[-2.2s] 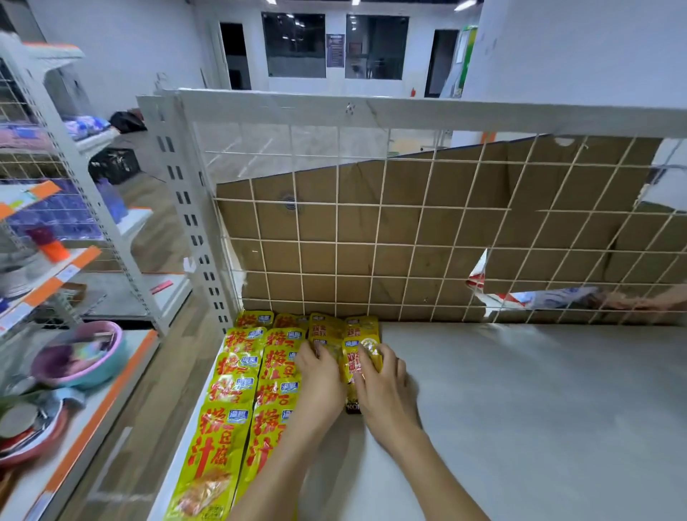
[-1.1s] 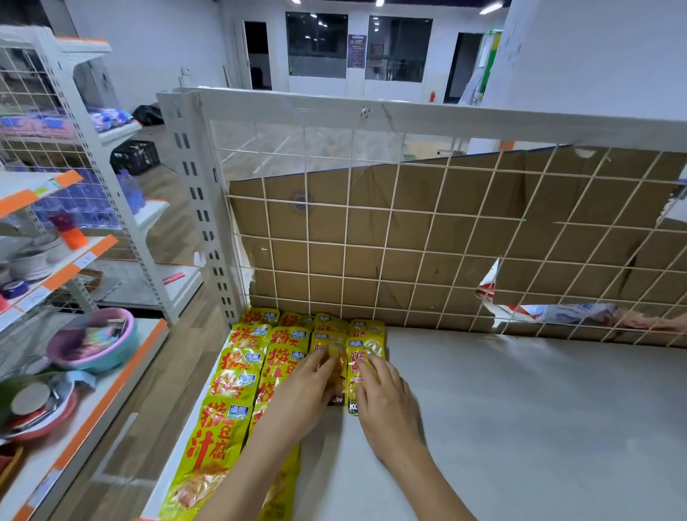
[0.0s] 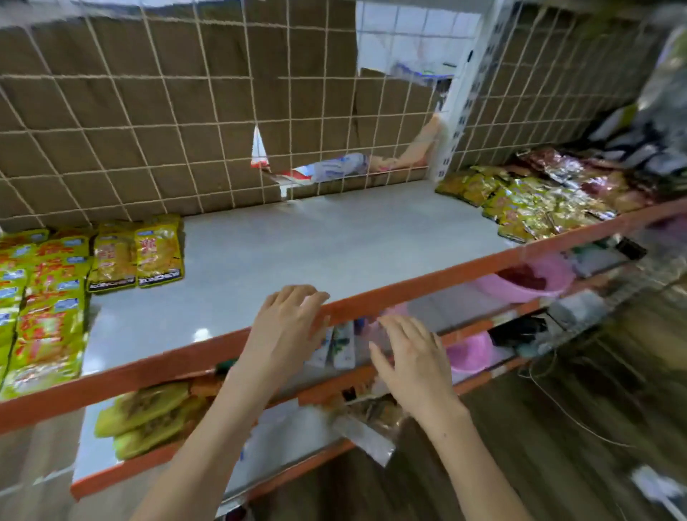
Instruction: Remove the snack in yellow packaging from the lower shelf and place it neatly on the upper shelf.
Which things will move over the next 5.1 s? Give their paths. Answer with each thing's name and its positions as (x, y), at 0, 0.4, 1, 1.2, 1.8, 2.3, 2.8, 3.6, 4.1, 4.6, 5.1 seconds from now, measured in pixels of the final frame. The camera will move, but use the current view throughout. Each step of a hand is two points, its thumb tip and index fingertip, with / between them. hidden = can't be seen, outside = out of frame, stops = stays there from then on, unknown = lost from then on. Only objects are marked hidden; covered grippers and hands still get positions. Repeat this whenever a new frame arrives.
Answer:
yellow KONCHEW snack packet: hidden hidden hidden hidden (511, 201) (508, 203) (504, 180) (529, 189) (539, 240) (583, 388) outside
yellow KONCHEW snack packet: hidden hidden hidden hidden (538, 188) (535, 188) (555, 163) (562, 181) (544, 214) (540, 320) (474, 446)
left hand: (322, 318)/(322, 305) (508, 378)/(498, 363) (594, 262)/(579, 259) (587, 229)/(570, 228) (509, 199)/(487, 192) (519, 205)/(498, 206) (515, 171)/(492, 178) (528, 179)/(528, 178) (529, 231)/(532, 228) (562, 389)/(568, 378) outside
right hand: (373, 340)/(378, 312) (546, 422)/(557, 401) (623, 287)/(626, 272) (619, 251)/(619, 240) (556, 192)/(550, 193) (537, 186)/(533, 187) (556, 158)/(549, 160) (557, 169)/(556, 170) (533, 203)/(537, 204) (529, 308)/(533, 308) (453, 430)/(468, 435)

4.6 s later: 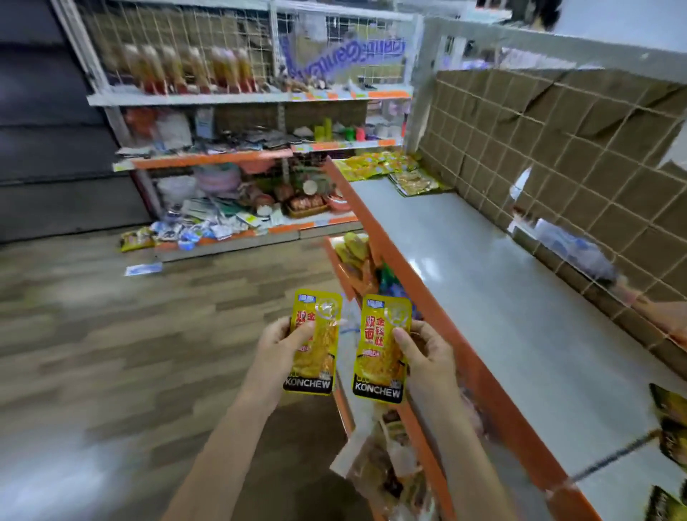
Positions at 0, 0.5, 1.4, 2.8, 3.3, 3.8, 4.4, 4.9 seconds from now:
yellow KONCHEW snack packet: (312, 342) (234, 270) (356, 166) (388, 166) (388, 171) (388, 168) (385, 160) (374, 157)
yellow KONCHEW snack packet: (382, 348) (291, 272) (382, 181) (402, 183) (396, 168) (397, 171) (395, 170) (384, 166)
left hand: (313, 323)/(320, 326) (238, 261)/(242, 262) (362, 165)/(361, 168) (381, 185)/(397, 184) (378, 195)/(397, 182) (376, 200)/(395, 187) (388, 187)/(406, 179) (362, 221)/(380, 222)
right hand: (390, 327)/(389, 328) (301, 261)/(296, 261) (394, 184)/(392, 181) (397, 193)/(417, 190) (393, 173)/(416, 180) (392, 180)/(409, 187) (393, 183)/(410, 180) (373, 236)/(394, 242)

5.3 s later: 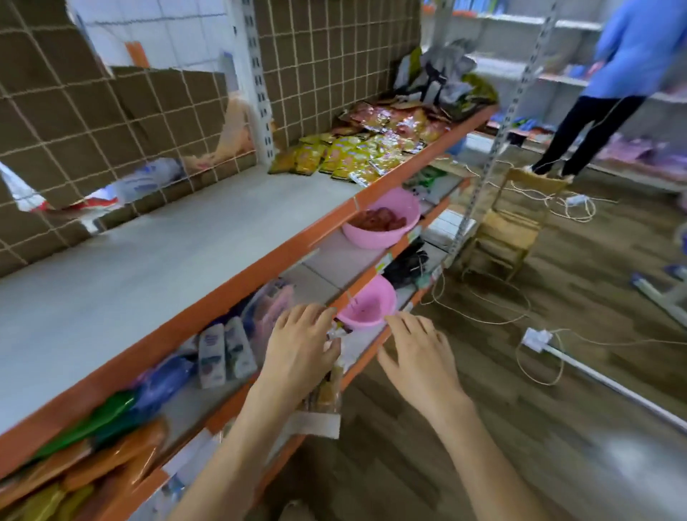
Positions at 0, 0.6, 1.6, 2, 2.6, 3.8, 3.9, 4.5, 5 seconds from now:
yellow KONCHEW snack packet: hidden hidden (335, 159) (335, 155) (332, 122) (357, 197) (369, 217) (390, 373) outside
yellow KONCHEW snack packet: hidden hidden hidden (362, 134) (371, 98) (360, 167) (363, 187) (348, 310) (214, 471)
left hand: (331, 357)/(329, 327) (411, 225)/(407, 215) (339, 163)/(323, 166) (342, 161)/(326, 164) (333, 120)/(329, 122) (348, 201)/(346, 199) (358, 222)/(358, 219) (373, 381)/(369, 381) outside
right hand: (380, 360)/(389, 332) (446, 229)/(448, 215) (356, 150)/(356, 139) (350, 151)/(348, 144) (362, 110)/(361, 103) (349, 177)/(344, 173) (353, 195)/(347, 194) (337, 316)/(330, 317) (195, 476)/(189, 469)

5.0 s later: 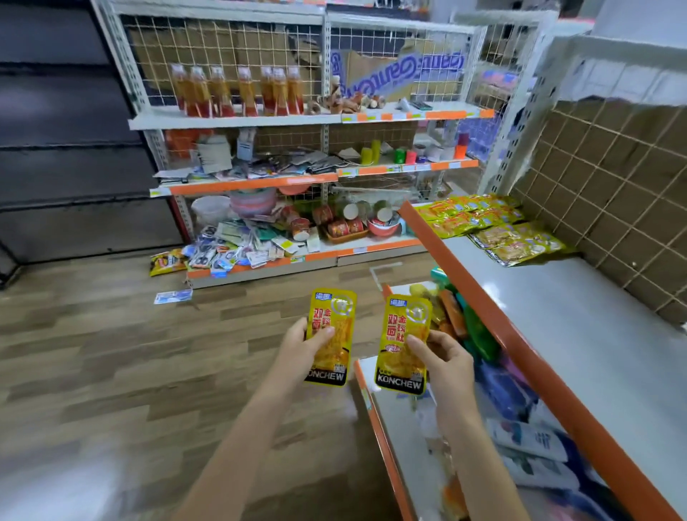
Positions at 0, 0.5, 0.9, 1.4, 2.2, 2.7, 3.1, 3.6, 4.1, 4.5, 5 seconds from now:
yellow KONCHEW snack packet: (330, 337) (409, 231) (473, 222) (480, 229) (476, 226) (475, 223) (476, 227) (468, 217) hidden hidden hidden
yellow KONCHEW snack packet: (404, 344) (453, 241) (512, 241) (492, 240) (490, 236) (489, 234) (488, 234) (484, 232) hidden hidden hidden
left hand: (333, 328)/(336, 328) (413, 230)/(417, 223) (484, 219)/(482, 213) (487, 234)/(488, 230) (469, 238)/(486, 246) (473, 244)/(485, 246) (466, 255)/(487, 244) (470, 272)/(489, 277) (491, 499)/(530, 504) outside unknown
right hand: (407, 338)/(412, 335) (458, 243)/(462, 243) (519, 253)/(524, 253) (507, 251)/(520, 259) (504, 246)/(526, 254) (489, 245)/(506, 243) (490, 248)/(509, 246) (480, 306)/(509, 313) outside outside unknown

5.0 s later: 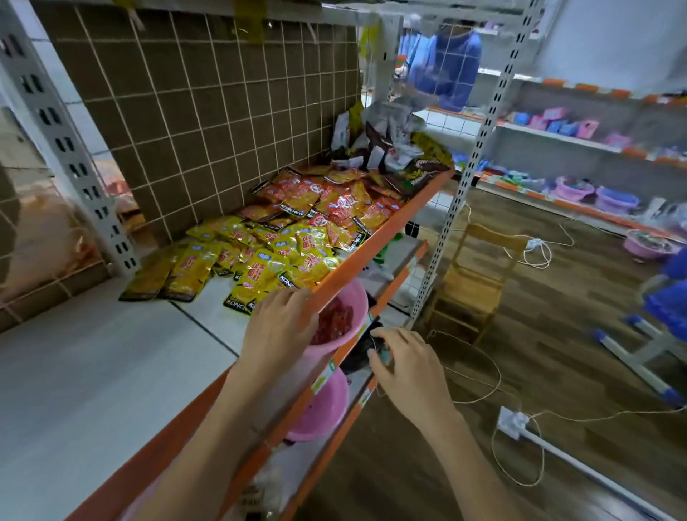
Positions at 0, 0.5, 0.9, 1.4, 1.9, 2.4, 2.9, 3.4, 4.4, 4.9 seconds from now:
yellow KONCHEW snack packet: hidden hidden (247, 234) (243, 233) (240, 210) (246, 222) (242, 260) (247, 397) hidden hidden
yellow KONCHEW snack packet: hidden hidden (289, 254) (290, 241) (290, 211) (292, 202) (282, 240) (251, 332) hidden hidden
left hand: (313, 318)/(306, 308) (265, 234)/(250, 221) (245, 230)/(236, 244) (244, 228)/(237, 241) (232, 205)/(226, 211) (235, 217)/(231, 226) (232, 256)/(228, 265) (223, 405)/(223, 410) unknown
right hand: (370, 348)/(370, 330) (319, 241)/(314, 235) (293, 230)/(300, 228) (295, 229)/(293, 222) (292, 188)/(290, 184) (289, 176)/(286, 173) (267, 214)/(264, 209) (212, 307)/(212, 302) unknown

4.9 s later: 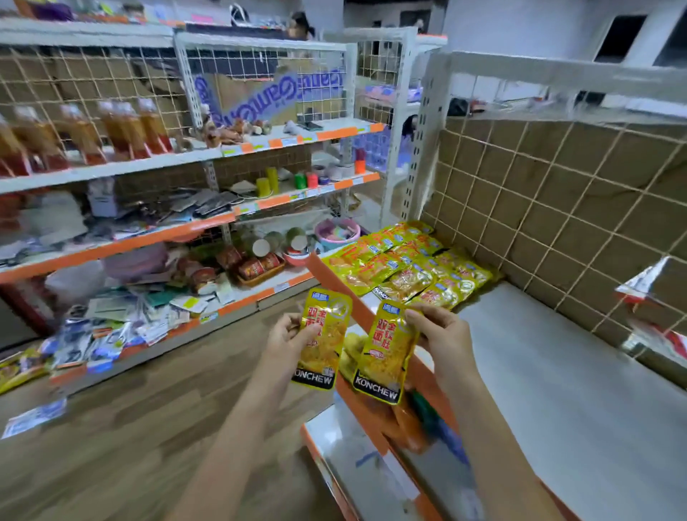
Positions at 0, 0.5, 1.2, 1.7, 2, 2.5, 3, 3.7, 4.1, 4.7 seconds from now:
yellow KONCHEW snack packet: (321, 338) (372, 281) (387, 284) (386, 283) (385, 282) (385, 283) (380, 282) hidden hidden hidden
yellow KONCHEW snack packet: (386, 351) (443, 317) (419, 314) (413, 309) (413, 309) (413, 307) (413, 299) hidden hidden hidden
left hand: (318, 324)/(316, 323) (385, 277)/(374, 267) (390, 288)/(401, 265) (393, 297)/(406, 272) (390, 300)/(410, 283) (388, 301)/(407, 285) (398, 346)/(416, 331) outside unknown
right hand: (405, 315)/(406, 310) (474, 300)/(475, 296) (445, 296)/(449, 293) (414, 305)/(443, 299) (400, 318)/(416, 317) (398, 317)/(416, 319) (409, 368)/(456, 371) unknown

